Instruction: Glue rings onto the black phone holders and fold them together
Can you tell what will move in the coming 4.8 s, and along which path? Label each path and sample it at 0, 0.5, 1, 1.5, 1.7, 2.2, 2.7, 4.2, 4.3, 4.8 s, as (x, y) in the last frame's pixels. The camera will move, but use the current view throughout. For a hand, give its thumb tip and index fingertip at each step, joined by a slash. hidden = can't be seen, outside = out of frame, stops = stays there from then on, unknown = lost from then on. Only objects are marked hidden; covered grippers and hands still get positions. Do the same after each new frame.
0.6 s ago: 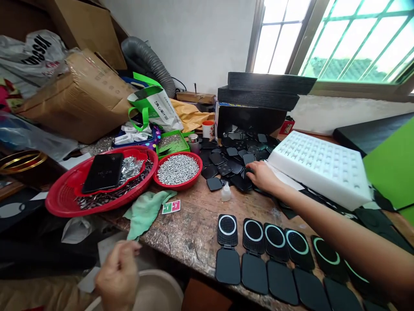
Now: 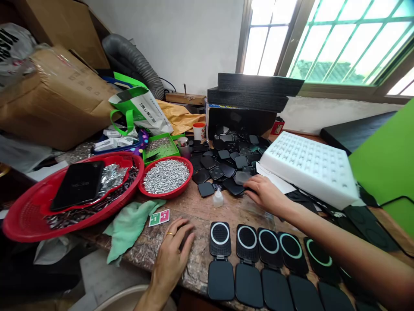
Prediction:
black folding phone holder: (221, 261) (221, 261) (221, 261) (221, 261) (221, 261) (221, 261) (224, 258) (267, 300) (256, 298) outside
black ring-embossed adhesive pad: hidden hidden (309, 222) (293, 266) (281, 286) (304, 249) (286, 271) (296, 270) (312, 264) (286, 308)
black ring-embossed adhesive pad: hidden hidden (294, 254) outside outside (177, 254) (172, 252) stops
white backing sheet with black border: hidden hidden (299, 238) (288, 295) (280, 308) (182, 234) (174, 234) stops
left hand: (192, 235)/(196, 227) (194, 233)/(194, 226) (229, 245)/(226, 232) (287, 295)/(277, 279) (284, 306)/(277, 292) (176, 245)/(169, 231) (229, 278)/(224, 253) (278, 310)/(266, 290) (271, 310)/(259, 286) outside/(272, 306)
right hand: (247, 190)/(245, 187) (293, 184)/(284, 183) (329, 235)/(321, 219) (301, 287)/(293, 275) (285, 301)/(276, 298) (328, 247)/(317, 246) (291, 269)/(292, 253) (317, 283)/(317, 292) (328, 274)/(327, 281) (302, 302)/outside

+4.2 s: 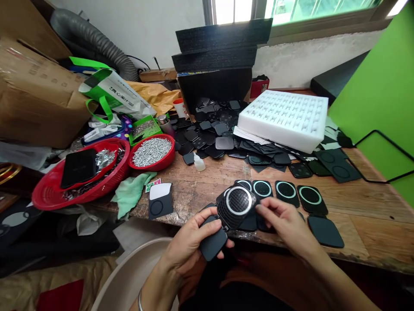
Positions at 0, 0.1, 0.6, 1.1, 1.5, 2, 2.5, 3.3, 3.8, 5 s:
black folding phone holder: (225, 221) (218, 222) (222, 238) (224, 238) (225, 238) (226, 235) (229, 232) (237, 240) (242, 246) (168, 295)
black folding phone holder: (248, 216) (248, 216) (248, 216) (248, 216) (248, 216) (248, 216) (248, 216) (248, 216) (248, 216) (216, 211)
black ring-embossed adhesive pad: (249, 200) (261, 194) (236, 222) (236, 223) (236, 223) (236, 221) (238, 220) (245, 226) (253, 233) hidden
left hand: (223, 221)/(222, 214) (220, 222)/(219, 214) (225, 229)/(230, 225) (224, 230)/(230, 226) (227, 228)/(228, 229) (225, 227)/(230, 225) (227, 227)/(232, 221) (235, 233)/(241, 229) (241, 242)/(245, 240) unknown
right hand: (260, 204)/(264, 212) (269, 198)/(272, 203) (244, 216)/(253, 225) (245, 216)/(253, 224) (243, 218)/(254, 224) (246, 218)/(252, 226) (250, 216)/(256, 223) (258, 218)/(262, 226) (251, 223)/(254, 226) (237, 206)/(222, 195)

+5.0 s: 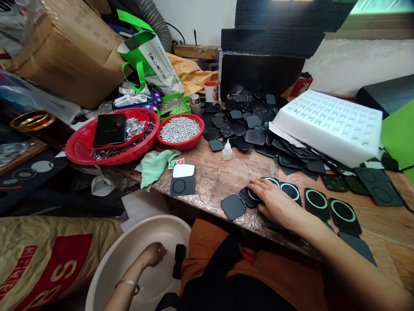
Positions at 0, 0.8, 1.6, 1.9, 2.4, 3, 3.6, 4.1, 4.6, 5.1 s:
black folding phone holder: (242, 201) (230, 194) (221, 204) (221, 204) (221, 204) (221, 204) (231, 190) (234, 220) (236, 223) (236, 223)
black ring-embossed adhesive pad: (182, 186) (182, 186) (191, 187) (196, 192) (206, 201) (262, 206) (260, 189) (250, 207) (252, 210) (251, 210)
white backing sheet with black border: (183, 174) (183, 174) (193, 171) (196, 185) (204, 183) hidden hidden hidden hidden hidden
right hand: (263, 201)/(247, 186) (246, 189)/(238, 185) (198, 179)/(196, 170) (195, 186)/(189, 185) (220, 221)/(207, 220) (274, 213)/(276, 191) (271, 192)/(276, 198) (262, 200)/(268, 207) (261, 204)/(264, 209) (259, 204)/(265, 211)

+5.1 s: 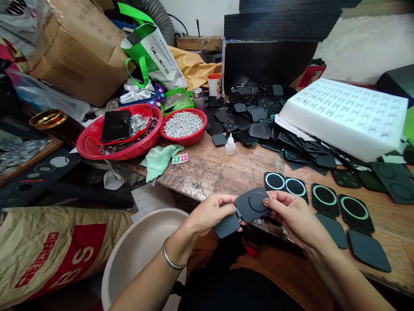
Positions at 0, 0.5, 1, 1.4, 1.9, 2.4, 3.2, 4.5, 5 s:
black folding phone holder: (237, 217) (238, 216) (239, 216) (239, 217) (241, 215) (241, 214) (245, 225) hidden hidden
black ring-embossed adhesive pad: (253, 205) (254, 204) (254, 204) (254, 204) (255, 203) (254, 203) (260, 214) hidden hidden
left hand: (241, 210)/(250, 207) (241, 210)/(248, 207) (242, 211)/(250, 206) (244, 210)/(250, 207) (246, 205)/(250, 205) (243, 206)/(248, 203) (251, 217)/(252, 217) unknown
right hand: (262, 199)/(267, 206) (264, 198)/(269, 205) (262, 199)/(269, 205) (262, 198)/(270, 205) (266, 200)/(270, 208) (268, 201)/(271, 207) (266, 205)/(268, 206) (288, 182)/(288, 188) (322, 175)/(319, 179)

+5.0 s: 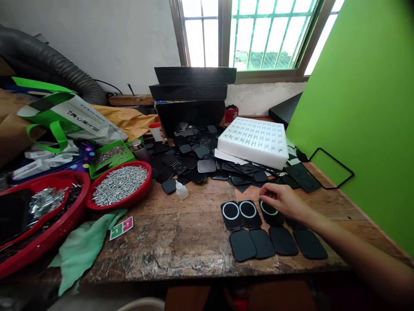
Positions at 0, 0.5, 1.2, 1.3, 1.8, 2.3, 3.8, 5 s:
black ring-embossed adhesive pad: hidden hidden hidden (236, 195) (215, 237) (198, 252) (176, 305) hidden
black ring-embossed adhesive pad: hidden hidden hidden (223, 187) (195, 251) (181, 258) (194, 229) (221, 212)
white backing sheet with black border: hidden hidden hidden (229, 191) (204, 245) (188, 258) (195, 242) hidden
black sheet of two ring pads: hidden hidden (228, 173) (232, 179) (234, 187) stops
right hand: (261, 195)/(262, 199) (242, 174)/(243, 177) (228, 179)/(229, 183) (226, 200)/(223, 198) (212, 242)/(200, 228) (199, 250)/(191, 245) (194, 282)/(185, 278) (231, 215)/(229, 210)

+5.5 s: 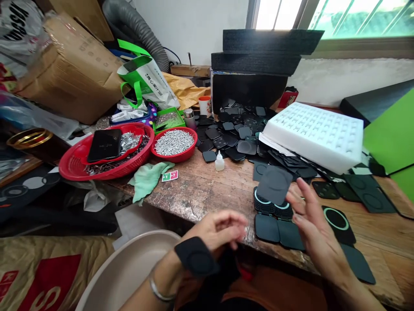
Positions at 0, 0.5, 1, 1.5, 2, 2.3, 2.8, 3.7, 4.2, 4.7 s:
black folding phone holder: (265, 216) (265, 216) (265, 216) (270, 213) (242, 204) (240, 219) (237, 224) (240, 225) stops
black ring-embossed adhesive pad: (197, 257) (251, 247) (258, 245) (261, 254) (219, 232) (210, 240) (209, 244) (213, 246) stops
black ring-embossed adhesive pad: (274, 184) (277, 210) (291, 197) (283, 188) (282, 194) (259, 207) (252, 212) (255, 213) stops
left hand: (241, 236)/(244, 227) (283, 219)/(281, 210) (280, 214)/(273, 186) (275, 227)/(277, 218) (244, 212)/(239, 196) (242, 216)/(241, 212) (242, 221)/(245, 218) (245, 219)/(245, 219) stops
right hand: (295, 213)/(302, 184) (300, 210)/(299, 203) (315, 196)/(317, 203) (304, 193)/(299, 193) (296, 195)/(296, 196) (272, 203)/(273, 208) (264, 206)/(266, 212) (266, 208)/(269, 214) (268, 208)/(271, 214) (267, 207)/(268, 212)

